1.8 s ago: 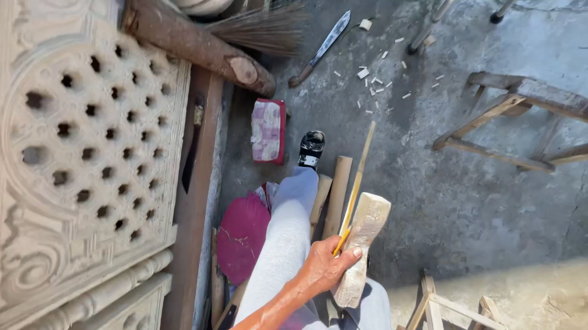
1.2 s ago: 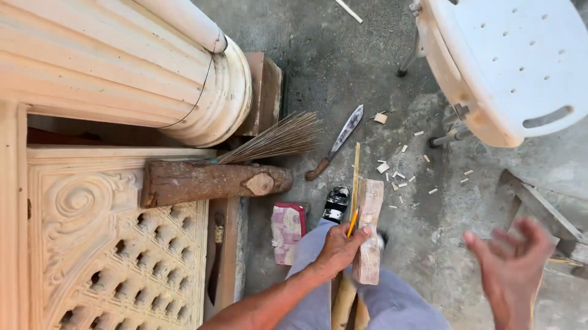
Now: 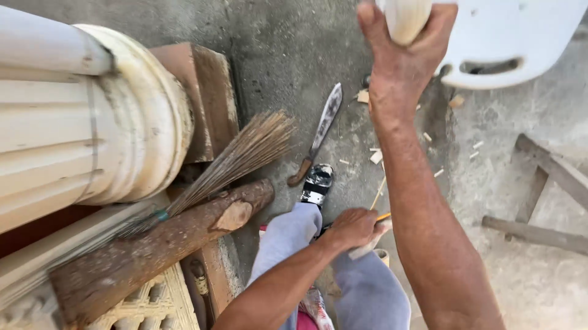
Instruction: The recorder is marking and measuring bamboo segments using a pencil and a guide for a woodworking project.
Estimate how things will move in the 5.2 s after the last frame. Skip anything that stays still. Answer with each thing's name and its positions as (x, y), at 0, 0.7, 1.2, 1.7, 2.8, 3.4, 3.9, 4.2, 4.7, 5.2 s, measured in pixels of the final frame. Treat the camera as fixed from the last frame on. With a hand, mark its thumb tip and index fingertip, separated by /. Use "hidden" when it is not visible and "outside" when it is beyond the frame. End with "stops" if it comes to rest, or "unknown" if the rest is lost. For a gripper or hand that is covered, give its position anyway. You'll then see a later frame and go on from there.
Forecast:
yellow pencil: (382, 217) (403, 213) (395, 225) (378, 219) (359, 201) (365, 209) (366, 209) (379, 196) (398, 197) (396, 200)
long thin bamboo guide strip: (379, 192) (432, 181) (401, 188) (411, 202) (399, 194) (424, 209) (429, 220) (434, 209) (432, 229) (417, 230)
carved wooden block mallet: (369, 241) (420, 219) (407, 242) (434, 300) (420, 293) stops
white plastic chair with metal legs: (492, 32) (446, 92) stops
thick bamboo tube: hidden hidden hidden hidden (377, 322) (385, 315) (421, 263) (418, 235) (411, 231) (413, 232)
left hand: (384, 226)/(371, 222) (405, 222)/(396, 216) (391, 231)/(387, 226) (371, 220)/(384, 210) (358, 210)/(354, 203) (362, 214)/(358, 211) (363, 212)/(365, 208) (375, 199)/(379, 195) (393, 199)/(396, 195) (392, 201)/(395, 198)
right hand: (361, 16)/outside (412, 228)/(424, 224) (391, 241)/(398, 235) (420, 288)/(421, 287) (374, 313)/(386, 307) (382, 308)/(400, 305) (404, 250)/(426, 233) (400, 226)/(417, 208) (393, 228)/(411, 217) (407, 229)/(419, 226)

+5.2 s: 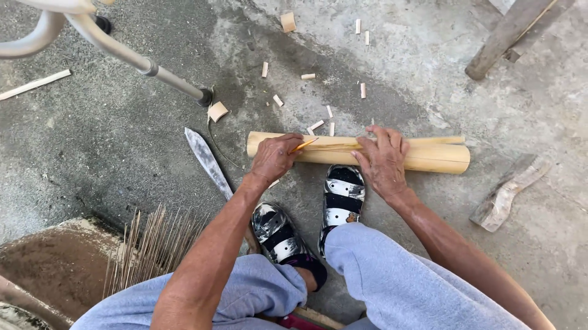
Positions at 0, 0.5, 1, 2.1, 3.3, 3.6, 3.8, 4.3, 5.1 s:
yellow pencil: (303, 145) (309, 146) (307, 145) (310, 147) (319, 154) (316, 154) (318, 148) (288, 150) (229, 150)
long thin bamboo guide strip: (366, 144) (356, 151) (356, 152) (352, 151) (359, 161) (356, 158) (355, 153) (364, 156) (366, 159)
left hand: (300, 151)/(301, 143) (304, 153)/(305, 144) (304, 150)/(306, 141) (305, 155)/(308, 145) (307, 161)/(314, 150) (307, 161)/(314, 148) (310, 155)/(314, 146) (294, 147)/(291, 143) (241, 147)/(248, 147)
right hand: (354, 156)/(360, 138) (353, 157)/(356, 147) (350, 157)/(354, 148) (349, 158)/(353, 150) (351, 165)/(355, 156) (351, 164)/(357, 156) (350, 159)/(355, 151) (353, 161)/(358, 154) (355, 163)/(360, 157)

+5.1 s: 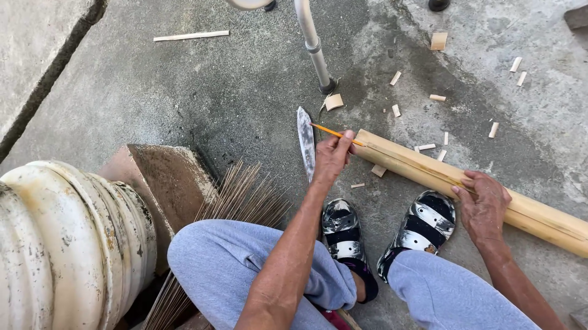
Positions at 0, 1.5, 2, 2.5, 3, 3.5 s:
yellow pencil: (337, 135) (493, 154) outside outside (566, 176) (398, 161)
long thin bamboo guide strip: (469, 191) (458, 184) (465, 187) (468, 184) (466, 184) (470, 176)
left hand: (350, 135)/(354, 138) (504, 177)/(498, 176) outside outside (561, 179)/(584, 169) (406, 160)/(410, 143)
right hand: (453, 190)/(461, 186) (446, 184)/(456, 175) (447, 187)/(455, 182) (448, 185)/(455, 181) (447, 184)/(455, 178) (445, 178)/(453, 170)

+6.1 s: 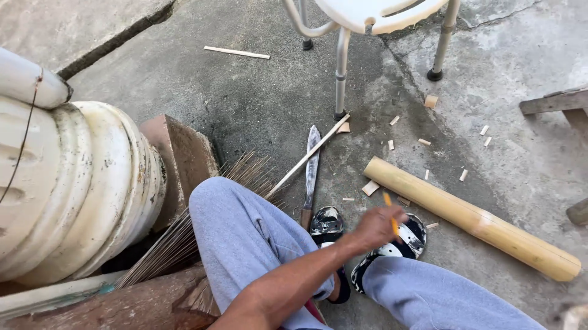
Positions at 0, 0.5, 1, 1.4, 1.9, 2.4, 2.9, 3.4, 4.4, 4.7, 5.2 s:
yellow pencil: (391, 215) (405, 224) (381, 204) (349, 189) (348, 188) (337, 167) (356, 162) (400, 174) (413, 172) stops
carved wooden block mallet: hidden hidden (396, 187) (364, 170) (371, 175) (359, 155) (366, 151) (368, 166) stops
thick bamboo tube: (471, 218) (471, 218) (471, 218) (484, 212) (484, 208) (483, 219) (483, 236) (498, 251) (502, 264) stops
left hand: (405, 220)/(404, 220) (433, 234)/(401, 222) (396, 206)/(385, 200) (369, 187)/(356, 180) (363, 188)/(356, 181) (349, 173)/(341, 163) (367, 157)/(360, 150) (415, 176)/(411, 177) (427, 183)/(425, 184) stops

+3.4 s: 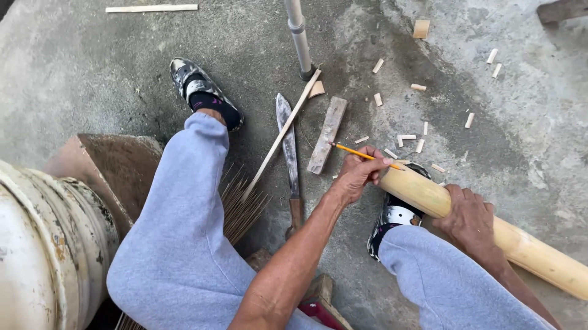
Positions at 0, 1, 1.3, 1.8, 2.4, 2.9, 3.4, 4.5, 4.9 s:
yellow pencil: (367, 157) (384, 151) (383, 152) (382, 154) (376, 159) (375, 159) (372, 163) (368, 169) (374, 155)
thick bamboo tube: (487, 231) (493, 245) (492, 245) (490, 235) (488, 239) (487, 228) (493, 216) (490, 214) (488, 225)
left hand: (387, 160)/(382, 158) (402, 163)/(400, 164) (401, 164)/(399, 165) (399, 167)/(398, 168) (394, 166)/(393, 165) (395, 169)/(393, 171) (394, 173)/(392, 174) (387, 176)/(385, 180) (393, 164)/(392, 164)
right hand: (431, 223)/(445, 191) (418, 226)/(451, 201) (417, 227)/(449, 200) (441, 229)/(447, 195) (428, 229)/(439, 192) (428, 227)/(437, 189) (434, 220)/(450, 183) (432, 218)/(445, 180) (431, 231)/(435, 190)

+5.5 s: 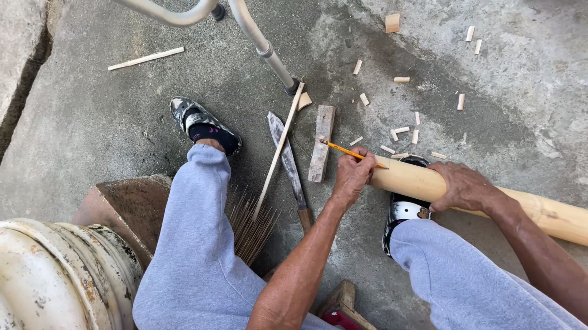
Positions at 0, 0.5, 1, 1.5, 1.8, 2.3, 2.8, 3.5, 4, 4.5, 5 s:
yellow pencil: (354, 154) (352, 164) (355, 154) (351, 160) (339, 162) (321, 163) (360, 169) (367, 156) (375, 153) stops
thick bamboo tube: (484, 197) (485, 194) (484, 194) (486, 193) (482, 198) (547, 189) (495, 213) (499, 215) (501, 215) (502, 212) (505, 206)
left hand: (373, 160)/(374, 161) (373, 171)/(372, 172) (376, 156)/(375, 158) (376, 167)/(375, 169) (360, 162)/(359, 161) (336, 157)/(337, 149) (376, 157)/(379, 150) (382, 150)/(387, 154) (395, 160)/(396, 159) stops
right hand: (435, 212)/(429, 174) (430, 210)/(432, 165) (428, 208)/(431, 167) (430, 207)/(430, 168) (436, 215)/(437, 173) (503, 176)/(521, 161) (525, 203)/(498, 207) (429, 208)/(445, 174) (427, 208)/(446, 172) (426, 211)/(445, 172) (436, 205)/(443, 167)

